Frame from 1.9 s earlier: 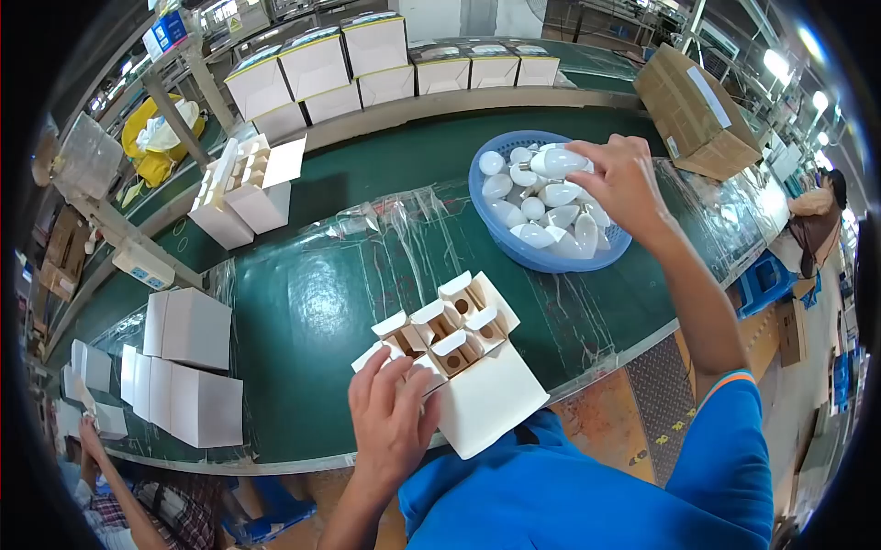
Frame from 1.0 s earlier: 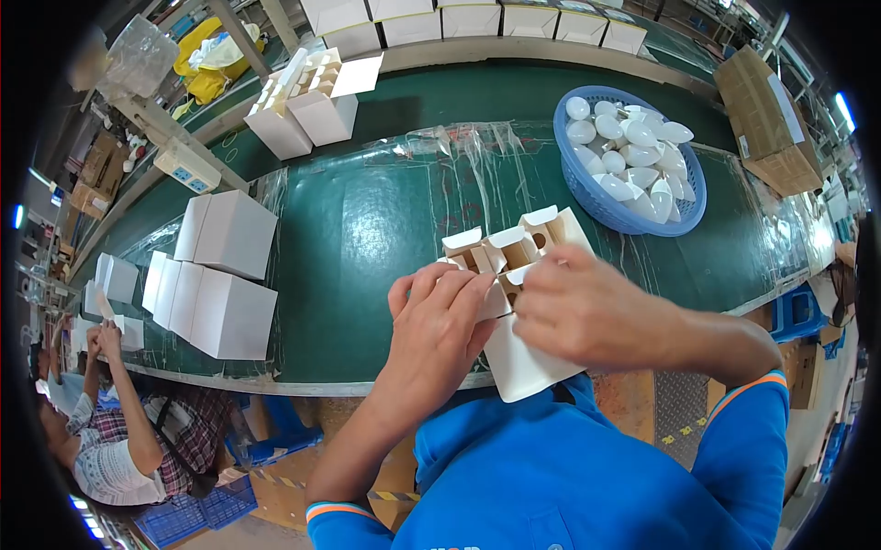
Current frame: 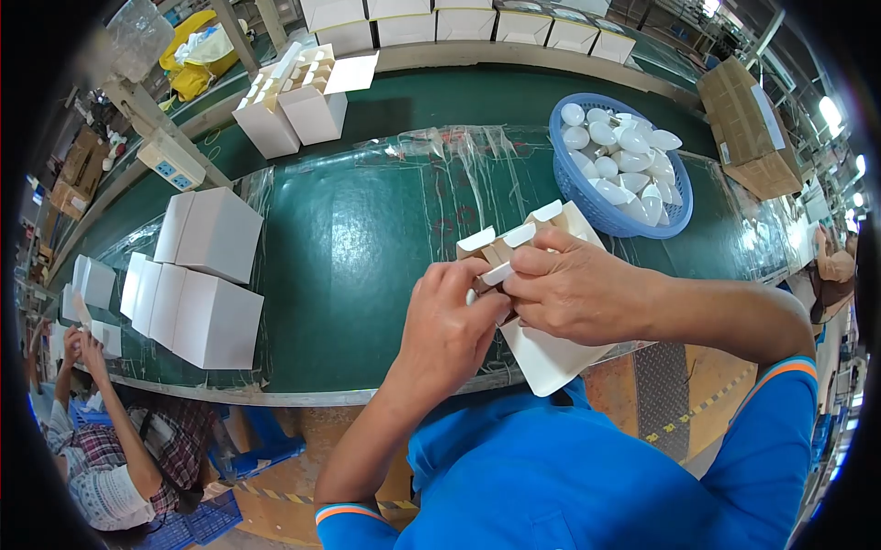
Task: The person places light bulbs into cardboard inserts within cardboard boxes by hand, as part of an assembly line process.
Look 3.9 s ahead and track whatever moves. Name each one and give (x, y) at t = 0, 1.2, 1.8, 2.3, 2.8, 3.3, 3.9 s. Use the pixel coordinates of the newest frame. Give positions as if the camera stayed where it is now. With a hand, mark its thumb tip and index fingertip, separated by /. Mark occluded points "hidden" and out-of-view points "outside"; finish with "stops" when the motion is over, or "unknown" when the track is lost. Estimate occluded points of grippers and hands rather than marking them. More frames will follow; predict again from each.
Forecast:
open white box with cardboard inserts: (530, 275) (533, 285) (538, 278) (532, 275) (529, 295) (483, 287) (476, 266)
white candle light bulb: hidden hidden hidden (639, 151) (635, 178) stops
left hand: (490, 309)/(500, 297) (506, 325)/(413, 251) (518, 325)/(431, 255) (519, 323)/(425, 259) (457, 278)/(480, 281) (496, 291)/(475, 264) (492, 287)/(475, 255)
right hand: (538, 313)/(535, 308) (519, 309)/(523, 304) (531, 301)/(531, 292) (675, 174)/(663, 118) (654, 200)/(653, 168) (646, 280)/(648, 259) (619, 298)/(622, 261)

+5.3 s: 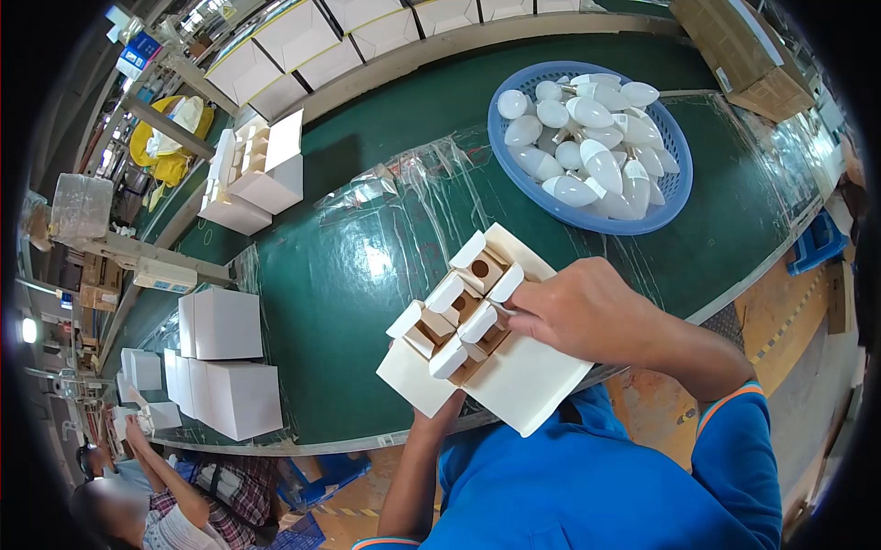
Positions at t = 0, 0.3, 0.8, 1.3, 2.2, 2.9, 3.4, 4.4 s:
open white box with cardboard inserts: (468, 316) (467, 310) (458, 309) (461, 313) (459, 312) (458, 310) (368, 197) (305, 124)
right hand: (518, 323)/(528, 313) (526, 304)/(530, 299) (534, 329)/(525, 311) (542, 332)/(534, 310) (543, 322)/(541, 307) (540, 320)/(535, 314) (586, 336)/(565, 318) (593, 351)/(574, 337)

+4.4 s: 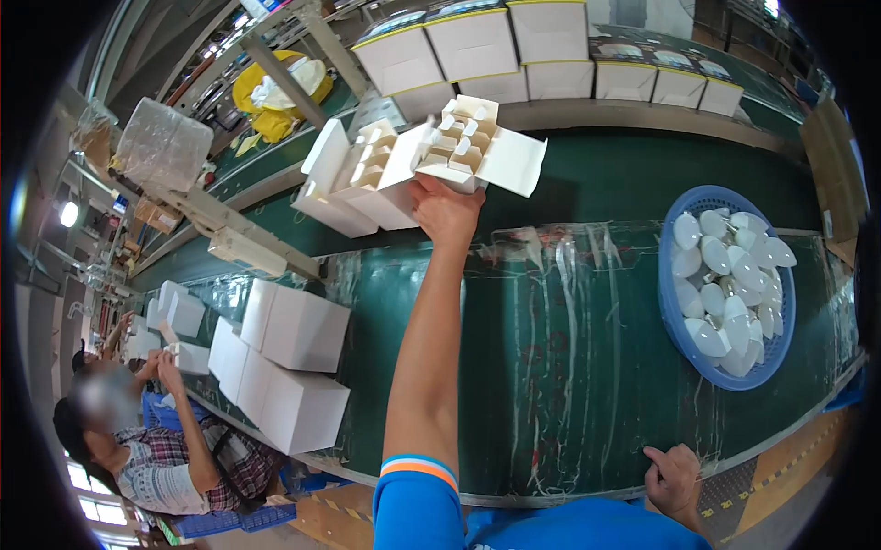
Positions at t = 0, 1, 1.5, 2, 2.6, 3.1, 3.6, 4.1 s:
open white box with cardboard inserts: (458, 148) (349, 176) (336, 190) stops
round blue plastic basket: (725, 287) (725, 287) (725, 287) (725, 287) (725, 287) (725, 287) (723, 281) (729, 308)
pile of white light bulbs: (730, 285) (730, 285) (730, 285) (730, 285) (730, 285) (730, 285) (730, 279) (734, 308)
plain white cardboard box: (303, 411) (303, 411) (303, 411) (310, 413) (479, 471) (554, 457) stops
left hand: (479, 191)/(416, 168) (383, 199)/(318, 206) (394, 231)/(330, 235) (321, 413)/(256, 386) (462, 498)/(435, 449) (537, 498)/(504, 446) (451, 482)/(421, 457) (502, 503)/(492, 471)
right hand: (657, 468)/(649, 454) (660, 462)/(652, 446) (659, 459)/(653, 446) (657, 464)/(651, 454) (657, 468)/(653, 461) (779, 376)/(771, 352) (756, 351)/(749, 333) (779, 379)/(778, 371)

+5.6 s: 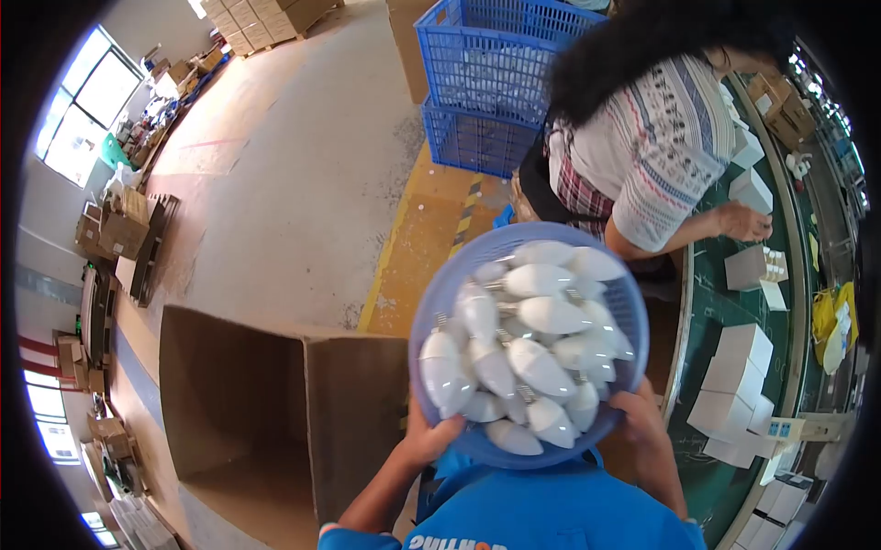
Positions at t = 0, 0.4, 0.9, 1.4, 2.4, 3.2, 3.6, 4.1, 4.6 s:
round blue plastic basket: (529, 344) (410, 225) (371, 79) (470, 13) (495, 47) (512, 12) (428, 75) (463, 223) (550, 457)
pile of white light bulbs: (523, 344) (407, 221) (369, 84) (465, 3) (484, 41) (494, 41) (494, 41) hidden hidden
left hand: (460, 419)/(443, 367) (357, 294)/(334, 272) (311, 123)/(301, 121) (390, 15)/(387, 17) (421, 35)/(416, 30) (419, 31)/(411, 21) (387, 11)/(411, 19) (453, 166)/(477, 177) (577, 397)/(612, 408)
right hand: (611, 401)/(603, 360) (500, 240)/(484, 218) (433, 83)/(428, 84) (495, 12)/(499, 13) (505, 28)/(508, 23) outside (448, 93)/(458, 100) (435, 275)/(443, 276) (423, 493)/(443, 493)

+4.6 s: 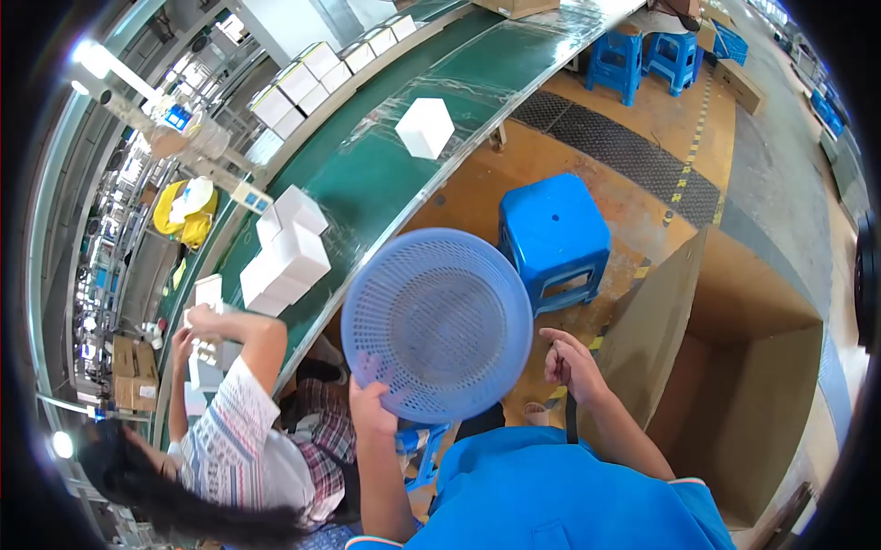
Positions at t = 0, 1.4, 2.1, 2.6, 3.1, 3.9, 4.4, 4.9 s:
round blue plastic basket: (436, 326) (337, 170) stops
plain white cardboard box: (425, 128) (423, 131) (435, 130) (444, 116) (443, 117) (443, 117) (440, 120) (437, 112)
left hand: (384, 388)/(367, 352) (354, 195)/(344, 211) (453, 135)/(400, 134) (455, 129)/(409, 110) (452, 127)/(408, 112) (452, 124)/(408, 109) (454, 127)/(407, 116) (455, 125)/(406, 118)
right hand: (553, 347)/(540, 333) (434, 113)/(398, 120) (450, 108)/(417, 107) (451, 95)/(417, 98) (452, 96)/(415, 98) (454, 96)/(413, 97) (451, 98)/(410, 102) (429, 79)/(402, 83)

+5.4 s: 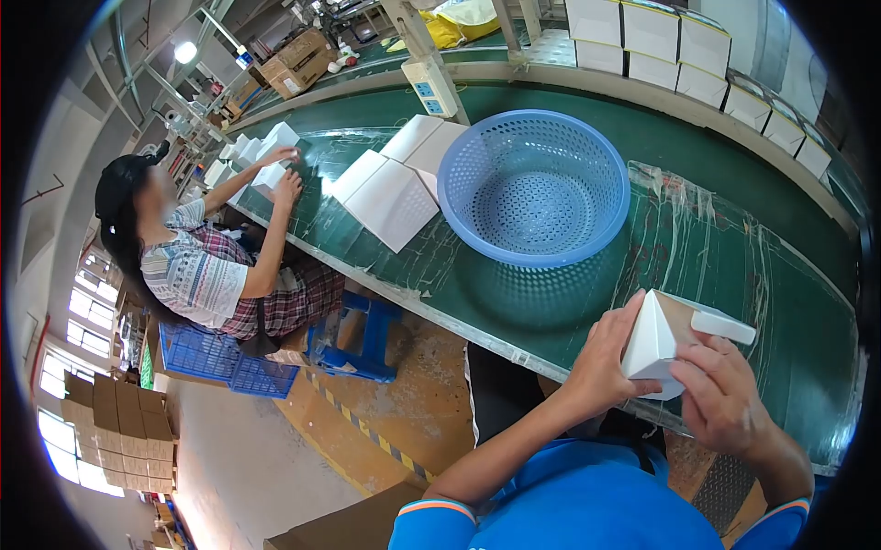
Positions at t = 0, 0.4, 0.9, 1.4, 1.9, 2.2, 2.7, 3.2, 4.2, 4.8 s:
plain white cardboard box: (670, 344) (667, 350) (653, 352) (655, 355) (667, 356) (663, 360) (667, 351) (664, 352) (656, 352) (663, 344)
left hand: (654, 391)/(638, 289) (642, 400)/(637, 298) (632, 397)/(614, 300) (640, 398)/(664, 367) (641, 388)/(660, 368) (631, 376)/(640, 362) (650, 369)/(647, 355) (628, 339)/(630, 302) (635, 402)/(622, 292) (631, 405)/(617, 299)
right hand: (687, 396)/(681, 363) (697, 372)/(694, 345) (693, 373)/(682, 353) (679, 378)/(672, 358) (697, 381)/(686, 360) (700, 385)/(685, 365) (694, 378)/(678, 360) (673, 380)/(672, 358) (690, 376)/(665, 344) (691, 350)/(674, 320)

